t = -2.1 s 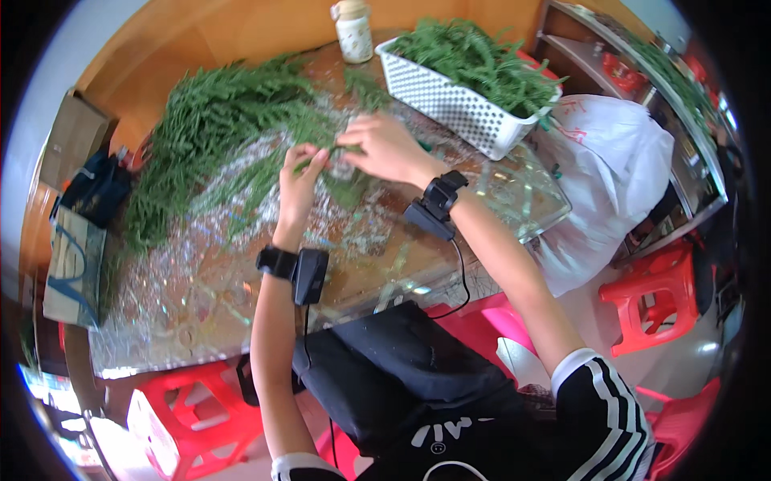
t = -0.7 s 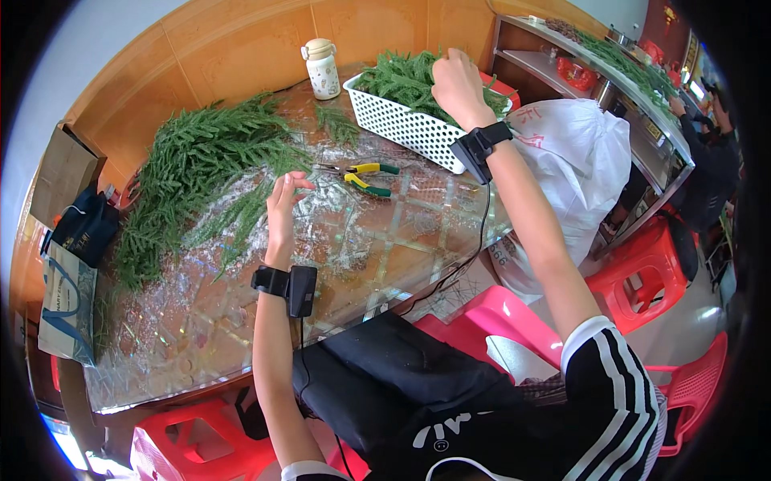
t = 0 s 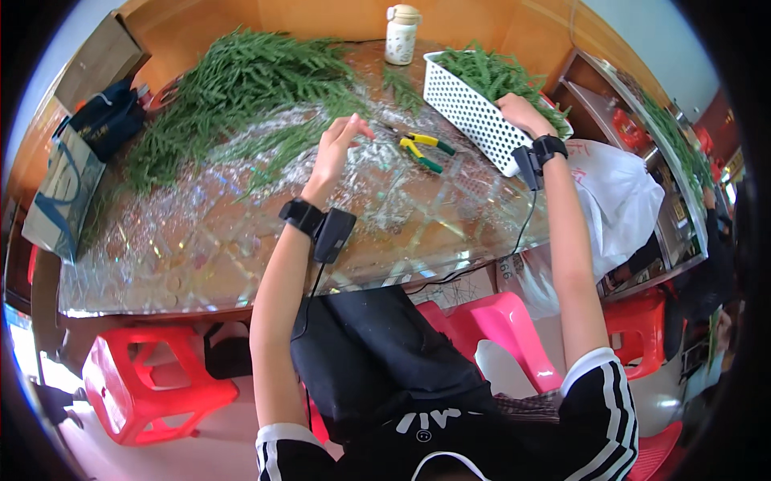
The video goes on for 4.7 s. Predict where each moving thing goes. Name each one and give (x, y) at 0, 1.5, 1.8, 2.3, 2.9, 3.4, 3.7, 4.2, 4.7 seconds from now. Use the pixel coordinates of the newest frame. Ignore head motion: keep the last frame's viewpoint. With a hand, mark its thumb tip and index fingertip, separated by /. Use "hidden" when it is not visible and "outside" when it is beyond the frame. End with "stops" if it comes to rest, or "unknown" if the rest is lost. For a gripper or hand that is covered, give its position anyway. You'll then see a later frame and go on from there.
green artificial pine sprig: (286, 154) (323, 135) (305, 128) (321, 109) (345, 94) (375, 120) (367, 122) (357, 81) (292, 87)
left hand: (353, 115)/(366, 130) (300, 109)/(319, 116) (325, 108)/(354, 123) (326, 112)/(344, 115) (355, 136)/(365, 132) (329, 140)/(335, 138) (328, 133)/(334, 123) (360, 128)/(360, 112) (340, 132)/(343, 119)
right hand: (501, 113)/(494, 110) (352, 100)/(347, 95) (369, 91)/(366, 92) (365, 144)/(364, 145) (398, 115)/(394, 109) (412, 116)/(428, 79) (416, 122)/(412, 110) (400, 116)/(406, 112) (367, 139)/(367, 119)

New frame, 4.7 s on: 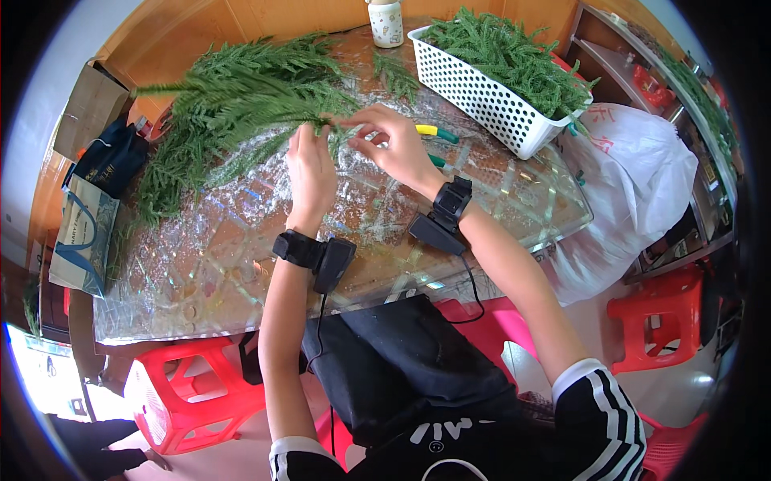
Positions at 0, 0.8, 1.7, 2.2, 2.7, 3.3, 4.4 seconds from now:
green artificial pine sprig: (255, 103) (363, 115) (338, 112) (330, 145) (344, 158) (364, 167) (365, 163)
left hand: (323, 137)/(325, 122) (310, 144)/(312, 147) (273, 122)/(288, 120) (260, 133)/(276, 121) (295, 125)/(312, 119) (341, 139)/(351, 139) (352, 141)/(346, 132)
right hand: (354, 141)/(350, 119) (404, 99)/(400, 92) (397, 105)/(388, 106) (385, 130)/(369, 122) (377, 119)/(365, 114) (365, 120)/(371, 110) (372, 119)/(370, 112)

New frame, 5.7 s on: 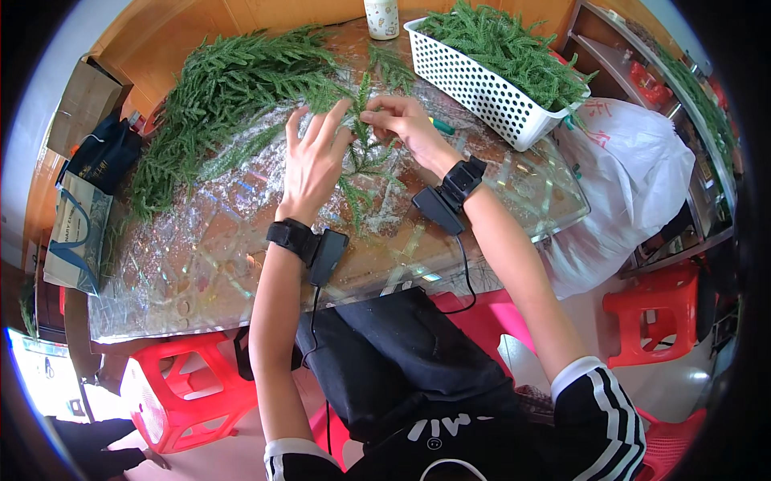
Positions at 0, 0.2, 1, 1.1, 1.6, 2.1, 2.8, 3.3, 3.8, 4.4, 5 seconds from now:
green artificial pine sprig: (360, 159) (361, 158) (354, 163) (351, 163) (352, 164) (357, 163) (363, 162) (372, 157) (376, 163) (366, 157) (363, 150)
left hand: (343, 138)/(344, 134) (346, 140)/(348, 131) (336, 134)/(335, 133) (335, 136)/(335, 133) (338, 135)/(338, 130) (336, 137)/(336, 134) (348, 136)/(338, 135) (352, 143)/(341, 137) (347, 155)/(367, 131) (330, 146)/(348, 123) (324, 140)/(343, 121)
right hand: (362, 116)/(364, 122) (361, 117)/(367, 130) (370, 100)/(369, 93) (366, 106)/(369, 91) (353, 139)/(352, 112) (361, 131)/(351, 113) (371, 132)/(365, 130) (374, 124)/(361, 125) (370, 130)/(365, 138) (379, 122)/(366, 129) (390, 110)/(374, 115)

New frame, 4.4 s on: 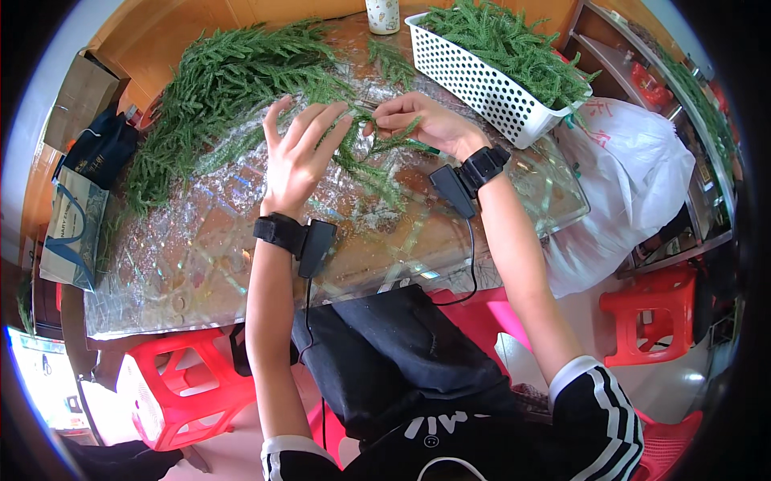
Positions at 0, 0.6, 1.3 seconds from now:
left hand: (329, 141)/(347, 117) (322, 134)/(342, 115) (312, 131)/(326, 113)
right hand: (379, 116)/(366, 123) (390, 104)/(374, 110) (386, 115)/(367, 118)

